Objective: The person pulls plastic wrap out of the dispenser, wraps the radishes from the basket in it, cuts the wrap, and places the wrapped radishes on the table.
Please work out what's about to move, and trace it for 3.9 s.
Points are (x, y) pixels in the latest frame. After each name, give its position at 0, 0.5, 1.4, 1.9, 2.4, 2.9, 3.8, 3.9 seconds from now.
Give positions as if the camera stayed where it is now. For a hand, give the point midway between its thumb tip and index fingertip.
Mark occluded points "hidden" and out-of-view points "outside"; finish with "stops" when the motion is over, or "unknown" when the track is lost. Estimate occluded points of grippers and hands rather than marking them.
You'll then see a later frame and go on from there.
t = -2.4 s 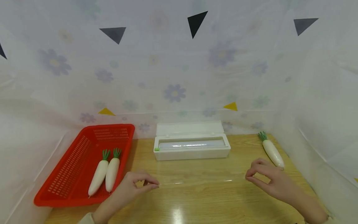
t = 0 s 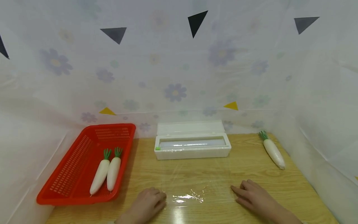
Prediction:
white radish with green leaves: (101, 175) (101, 175) (101, 175) (101, 175) (102, 173) (103, 171) (102, 157) (103, 156)
left hand: (167, 201) (157, 171) (109, 141) (106, 154) unknown

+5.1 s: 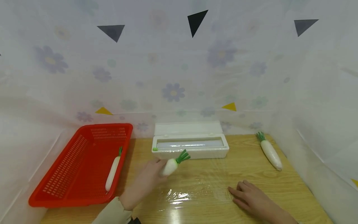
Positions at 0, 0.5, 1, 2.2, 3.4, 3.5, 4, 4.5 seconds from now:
white radish with green leaves: (164, 170) (192, 188) (196, 194) (196, 187) (194, 182) (194, 182) (194, 183) (193, 179)
left hand: (170, 171) (196, 190) (199, 196) (198, 189) (191, 182) (191, 182) (189, 183) (176, 200)
right hand: (232, 195) (231, 195) (231, 195) (231, 195) (232, 195) (232, 195) (232, 193) (233, 206)

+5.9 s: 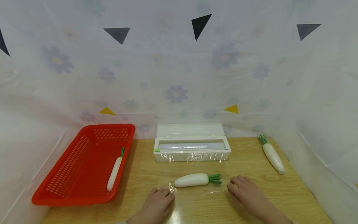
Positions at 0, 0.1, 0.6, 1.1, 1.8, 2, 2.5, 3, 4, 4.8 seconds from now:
white radish with green leaves: (195, 180) (195, 180) (195, 180) (195, 180) (195, 180) (195, 179) (195, 180) (195, 179) (194, 171) (194, 167)
sheet of clear plastic wrap: (196, 175) (196, 174) (195, 170) (194, 170) (193, 170) (194, 169) (194, 170) (194, 168) (193, 165) (193, 163)
left hand: (174, 201) (174, 196) (171, 181) (169, 179) (168, 173) (184, 180) (193, 181) (191, 180) (190, 171) (188, 168)
right hand: (230, 191) (230, 188) (224, 176) (223, 174) (216, 174) (208, 180) (204, 182) (203, 179) (202, 170) (204, 167)

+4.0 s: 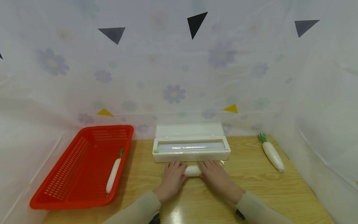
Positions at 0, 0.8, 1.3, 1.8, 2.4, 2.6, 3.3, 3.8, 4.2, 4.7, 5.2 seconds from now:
sheet of clear plastic wrap: (192, 165) (192, 163) (192, 163) (192, 163) (191, 163) (191, 163) (190, 164) (190, 166) (189, 169) (176, 165) (176, 165)
left hand: (189, 171) (187, 168) (187, 167) (187, 166) (186, 166) (187, 166) (187, 167) (185, 165) (166, 150) (161, 150) (160, 150)
right hand: (201, 170) (203, 167) (203, 166) (202, 166) (202, 166) (202, 166) (202, 166) (202, 165) (200, 161) (192, 157) (173, 151)

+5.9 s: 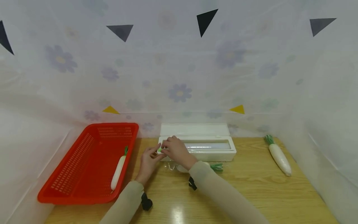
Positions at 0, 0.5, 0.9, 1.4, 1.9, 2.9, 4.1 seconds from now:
small green cutter slider: (159, 150) (162, 150) (163, 150) (173, 150) (186, 150) (225, 148) (232, 148)
right hand: (163, 151) (165, 150) (167, 150) (175, 150) (189, 150) (227, 148) (235, 148)

